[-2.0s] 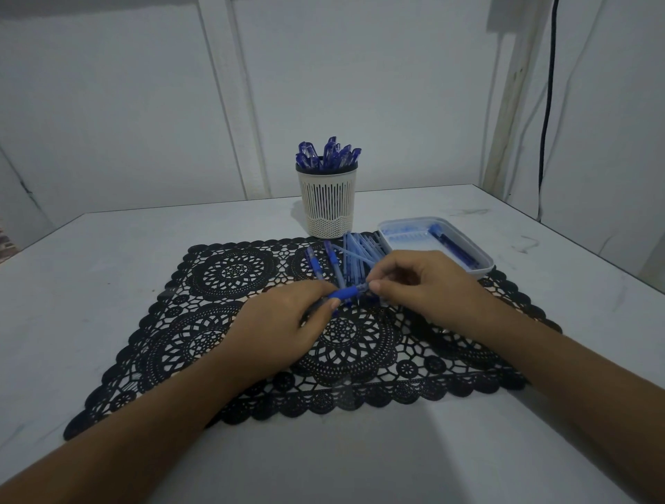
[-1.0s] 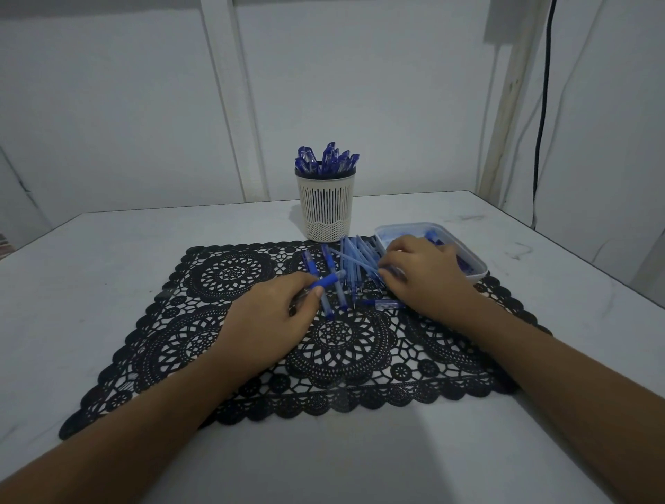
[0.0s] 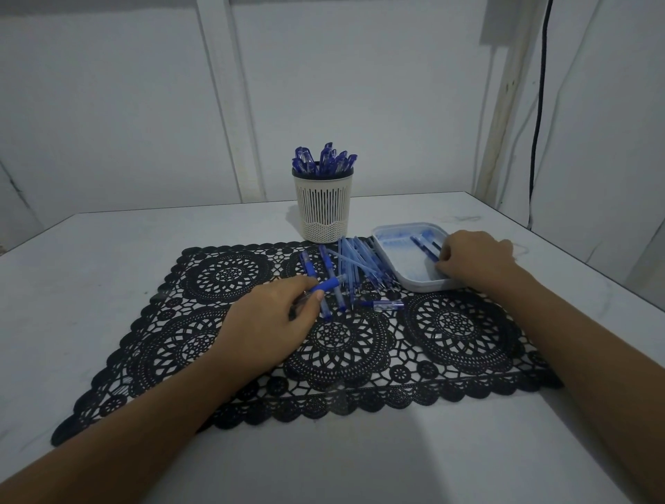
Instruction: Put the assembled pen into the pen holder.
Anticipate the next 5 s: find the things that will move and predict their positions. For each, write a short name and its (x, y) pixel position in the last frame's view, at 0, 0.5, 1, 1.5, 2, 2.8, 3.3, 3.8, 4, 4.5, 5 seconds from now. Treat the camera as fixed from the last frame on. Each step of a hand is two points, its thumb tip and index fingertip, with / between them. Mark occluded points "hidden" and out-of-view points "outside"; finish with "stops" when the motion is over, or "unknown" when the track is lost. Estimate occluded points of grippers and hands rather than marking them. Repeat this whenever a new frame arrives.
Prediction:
blue grip pen: (326, 285) (328, 285) (328, 285) (321, 280) (320, 279) (327, 294) (332, 292) (327, 288) (329, 288) (337, 295) (342, 299)
dark blue ink refill: (433, 245) (437, 246) (421, 243) (388, 268) (387, 265) (364, 282) (361, 284) hidden hidden hidden hidden
left hand: (321, 291)/(325, 290) (321, 292)/(326, 290) (320, 292)/(325, 291) (311, 287)/(318, 284) (311, 283)/(317, 284) (320, 299)/(324, 295) (324, 298)/(332, 295) (319, 294)/(327, 289) (320, 295)/(328, 290) (328, 300)/(333, 298) (335, 305)/(340, 300)
right hand: (440, 260)/(445, 256) (442, 261)/(444, 263) (440, 241)/(429, 240) (398, 270)/(386, 264) (402, 269)/(387, 263) (399, 276)/(383, 273) (372, 274)/(373, 283) (362, 320)/(357, 313) (370, 288)/(366, 289) (360, 287)/(353, 282) (357, 286)/(361, 300)

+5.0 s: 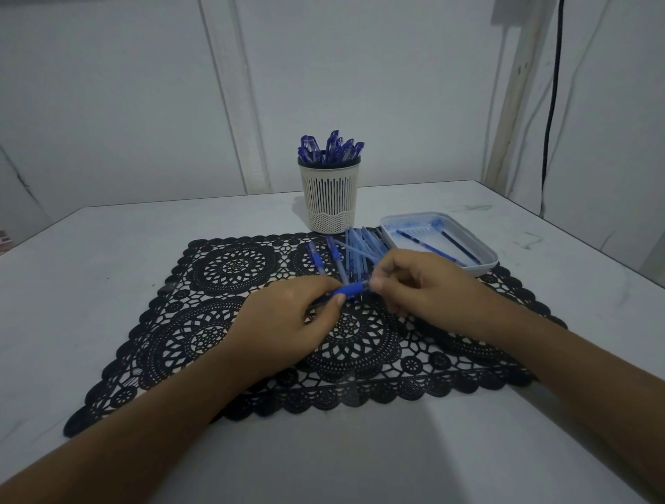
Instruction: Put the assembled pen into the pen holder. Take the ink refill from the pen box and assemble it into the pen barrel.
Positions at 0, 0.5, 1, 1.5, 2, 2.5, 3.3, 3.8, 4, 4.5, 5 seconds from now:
blue grip pen: (351, 289) (352, 289) (354, 286) (341, 280) (340, 286) (349, 292) (280, 122) (317, 112) hidden hidden hidden
blue grip pen: (317, 260) (317, 260) (317, 260) (317, 260) (317, 260) (317, 260) (317, 260) (317, 260) (317, 260) (322, 266) (308, 241)
translucent blue pen cap: hidden hidden hidden (395, 287) (390, 270) (382, 281) (288, 88) (316, 89) hidden hidden hidden
left hand: (344, 295)/(350, 291) (345, 295)/(352, 290) (342, 288)/(348, 283) (332, 286)/(338, 280) (334, 292)/(339, 289) (348, 296)/(355, 289) (285, 128)/(285, 120) (312, 123)/(317, 72) (323, 126)/(327, 129) (319, 243)/(313, 252) (302, 241)/(293, 245)
right hand: (367, 276)/(371, 290) (368, 282)/(371, 287) (371, 278)/(372, 285) (378, 289)/(381, 280) (378, 281)/(375, 273) (365, 295)/(357, 281) (362, 293)/(351, 267) stops

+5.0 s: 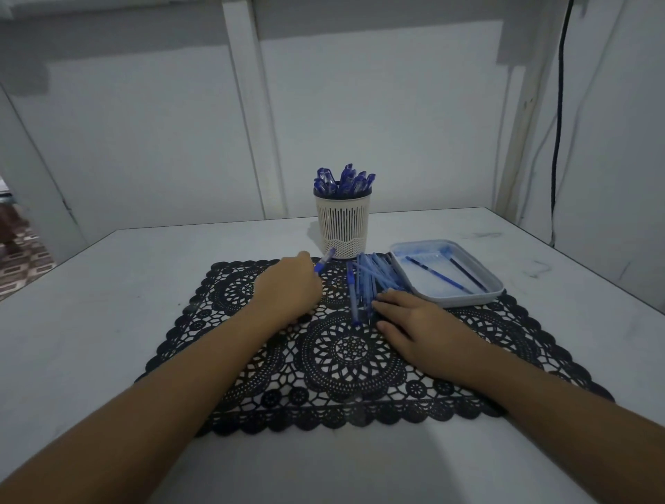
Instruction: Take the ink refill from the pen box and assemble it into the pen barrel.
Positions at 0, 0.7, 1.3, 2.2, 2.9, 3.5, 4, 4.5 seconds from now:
blue grip pen: (320, 267) (358, 319) (348, 311) (357, 320) (356, 320) (344, 315) (337, 307) (353, 318)
translucent blue pen cap: hidden hidden (383, 306) hidden hidden (393, 328) stops
silver pen tip: hidden hidden (374, 306) (380, 315) (376, 314) (391, 298) hidden hidden
left hand: (315, 267)/(307, 270) (353, 324)/(353, 315) (341, 315)/(344, 310) (344, 320)/(351, 319) (346, 322)/(350, 319) (337, 316)/(344, 311) (330, 310)/(335, 303) (343, 321)/(351, 313)
right hand: (372, 316)/(361, 289) (378, 334)/(367, 320) (383, 302)/(384, 302) (366, 316)/(370, 316) (366, 314)/(373, 324) (382, 307)/(379, 299) (374, 339)/(355, 329) (365, 311)/(360, 309)

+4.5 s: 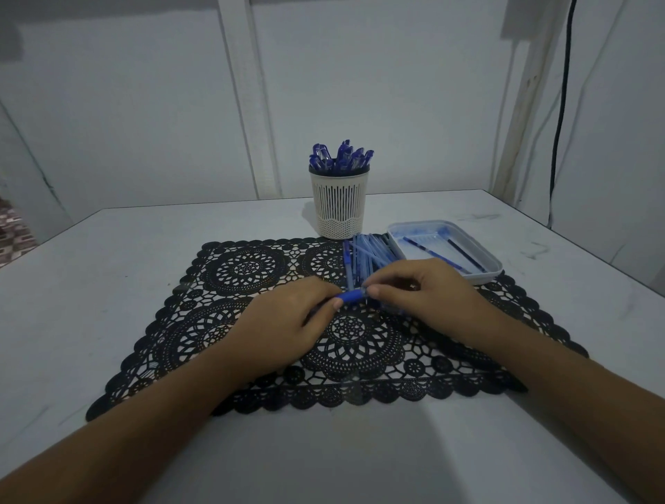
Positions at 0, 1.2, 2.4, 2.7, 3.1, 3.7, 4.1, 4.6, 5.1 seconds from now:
blue grip pen: (351, 296) (333, 286) (331, 281) (331, 281) (336, 292) (351, 297) (341, 288) (345, 291) (357, 300)
blue ink refill: (436, 256) (412, 240) (377, 271) (377, 271) (376, 282) (378, 291) hidden hidden hidden
silver pen tip: hidden hidden hidden hidden hidden hidden hidden (391, 281) (379, 295)
left hand: (341, 300)/(348, 292) (324, 289)/(330, 283) (322, 285)/(328, 281) (322, 285)/(329, 281) (331, 294)/(336, 290) (344, 300)/(350, 295) (335, 291)/(340, 286) (338, 295)/(344, 289) (349, 304)/(354, 297)
right hand: (363, 289)/(358, 287) (415, 233)/(406, 231) (415, 277)/(403, 270) (417, 278)/(403, 270) (418, 272)/(402, 270) (387, 286)/(385, 287) (374, 313)/(370, 300) (387, 287)/(382, 279) (374, 284)/(376, 307)

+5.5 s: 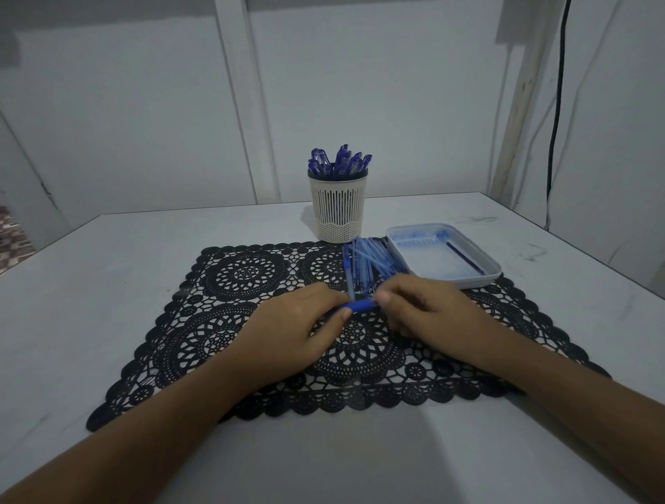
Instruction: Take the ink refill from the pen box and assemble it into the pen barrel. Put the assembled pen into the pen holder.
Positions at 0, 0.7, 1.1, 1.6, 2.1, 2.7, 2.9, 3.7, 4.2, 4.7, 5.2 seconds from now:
blue grip pen: (361, 306) (362, 308) (351, 298) (345, 297) (358, 302) (324, 264) (302, 145) (329, 165) hidden hidden hidden
translucent blue pen cap: (392, 311) (392, 311) (392, 311) (398, 287) (386, 293) (348, 252) (308, 122) hidden hidden hidden hidden
silver pen tip: (380, 301) (382, 305) (376, 291) (369, 291) hidden hidden hidden hidden hidden hidden hidden
left hand: (352, 307)/(357, 301) (352, 309)/(358, 304) (342, 302)/(348, 294) (339, 304)/(345, 297) (354, 304)/(361, 301) (342, 263)/(344, 252) (313, 140)/(311, 136) (330, 138)/(330, 145) (349, 252)/(337, 261) (350, 260)/(336, 267) (334, 275)/(330, 275)
right hand: (375, 297)/(374, 308) (376, 302)/(380, 311) (385, 285)/(383, 296) (392, 294)/(388, 284) (379, 301)/(369, 287) (378, 298)/(370, 260) (374, 312)/(364, 279) (377, 306)/(361, 276) (377, 308)/(364, 276) (377, 312)/(364, 283) (393, 280)/(388, 252)

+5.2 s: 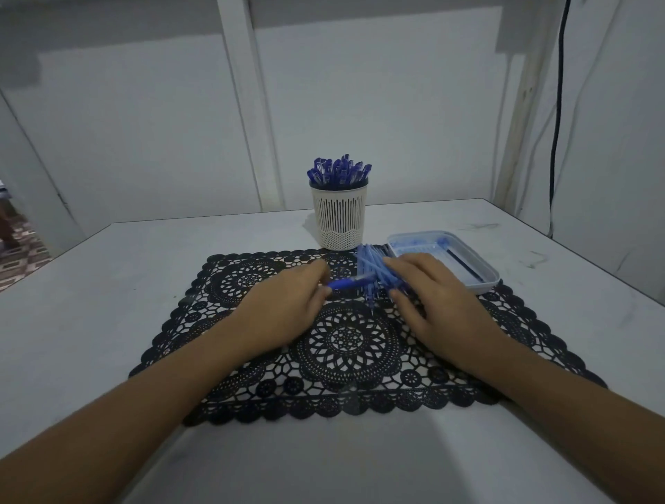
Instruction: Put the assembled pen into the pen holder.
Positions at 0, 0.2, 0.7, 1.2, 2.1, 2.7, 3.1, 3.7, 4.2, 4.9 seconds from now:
blue grip pen: (341, 284) (352, 307) (350, 311) (347, 308) (352, 311) (348, 318) (349, 319) (330, 302) (331, 302) (324, 297)
translucent blue pen cap: (365, 279) (378, 308) (378, 308) (377, 307) hidden hidden (392, 322) stops
clear pen refill: hidden hidden hidden hidden hidden hidden hidden (356, 294) (357, 295) (382, 276)
silver pen tip: hidden hidden hidden hidden (374, 310) (371, 313) (381, 313) (394, 296) hidden hidden
left hand: (332, 283)/(329, 283) (342, 306)/(342, 299) (341, 314)/(345, 307) (335, 313)/(337, 305) (341, 314)/(351, 307) (340, 319)/(351, 315) (339, 321)/(351, 317) (321, 303)/(329, 302) (320, 305)/(330, 305) (314, 301)/(326, 297)
right hand: (389, 287)/(385, 261) (366, 317)/(365, 289) (357, 317)/(363, 316) (361, 311)/(368, 303) (370, 309)/(367, 314) (367, 309)/(369, 316) (365, 319)/(365, 322) (387, 304)/(375, 292) (371, 332)/(358, 313) (411, 264)/(409, 267)

